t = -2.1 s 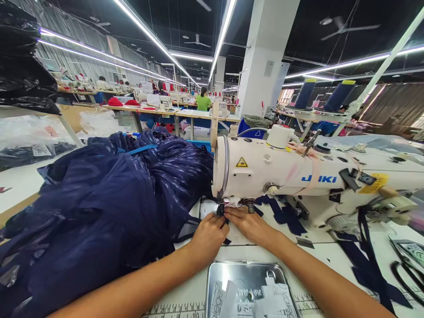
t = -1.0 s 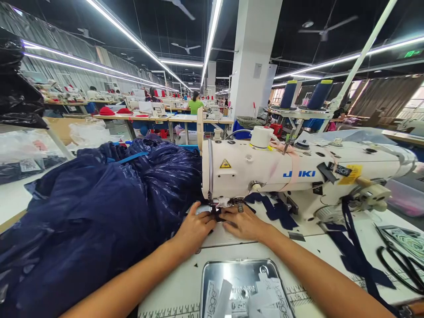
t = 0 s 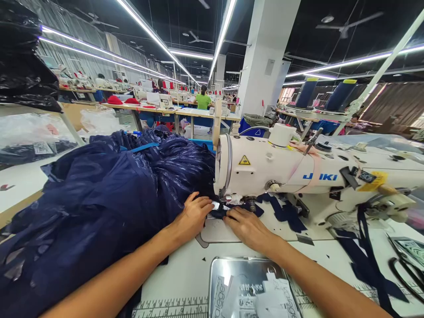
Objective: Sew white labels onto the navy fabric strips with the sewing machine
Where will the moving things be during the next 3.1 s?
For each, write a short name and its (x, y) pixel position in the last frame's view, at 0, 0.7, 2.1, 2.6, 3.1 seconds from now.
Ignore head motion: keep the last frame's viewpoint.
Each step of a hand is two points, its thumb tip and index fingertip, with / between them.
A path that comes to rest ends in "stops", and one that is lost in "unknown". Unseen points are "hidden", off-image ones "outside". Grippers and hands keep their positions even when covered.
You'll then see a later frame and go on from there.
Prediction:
navy fabric strip with white label: (219, 211) (221, 209) (224, 210) stops
left hand: (203, 211)/(216, 208) (208, 215)/(220, 217) (207, 210)/(213, 203) stops
right hand: (231, 222)/(223, 221) (233, 221)/(224, 219) (231, 228)/(232, 219) (239, 223)/(235, 227) (235, 223)/(231, 226)

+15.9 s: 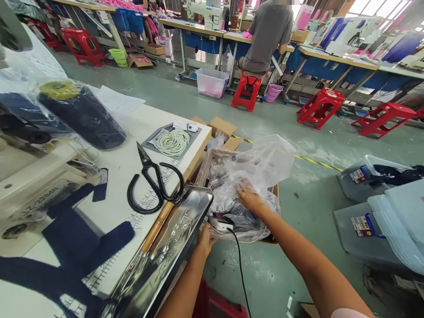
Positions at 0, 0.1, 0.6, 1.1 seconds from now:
right hand: (238, 202)/(231, 190) (234, 197)/(229, 187) (196, 181)/(199, 183) (206, 180)/(207, 181)

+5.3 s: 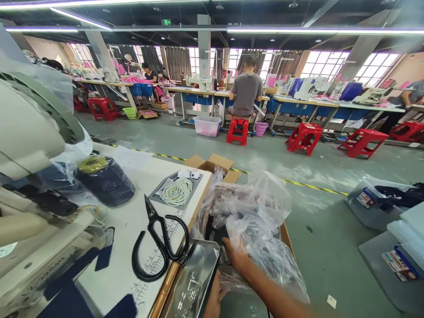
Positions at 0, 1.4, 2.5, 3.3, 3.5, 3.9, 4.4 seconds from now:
right hand: (228, 250)/(222, 246) (247, 259)/(240, 250) unknown

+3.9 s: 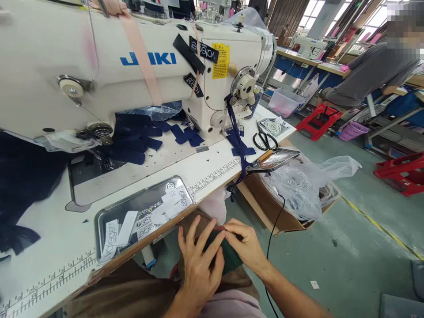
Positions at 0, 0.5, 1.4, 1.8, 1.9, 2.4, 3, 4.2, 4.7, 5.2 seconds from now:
small green pouch with red edge: (226, 249) (224, 242) (220, 239) (220, 240) (219, 240) (219, 242) (214, 247) (224, 249) (221, 249) (217, 244)
left hand: (213, 247)/(226, 233) (217, 249)/(225, 228) (218, 250)/(225, 227) (217, 250)/(223, 227) (217, 251)/(223, 228) (217, 251)/(221, 227) (216, 252)/(219, 228) (211, 241)/(213, 250) (214, 245)/(223, 235) (219, 245)/(224, 235)
right hand: (224, 231)/(215, 233) (226, 230)/(216, 226) (224, 228)/(211, 226) (225, 228)/(213, 224) (225, 228)/(214, 223) (224, 228)/(211, 227) (219, 237)/(207, 234) (226, 230)/(220, 232) (222, 234)/(212, 233) (225, 234)/(214, 230)

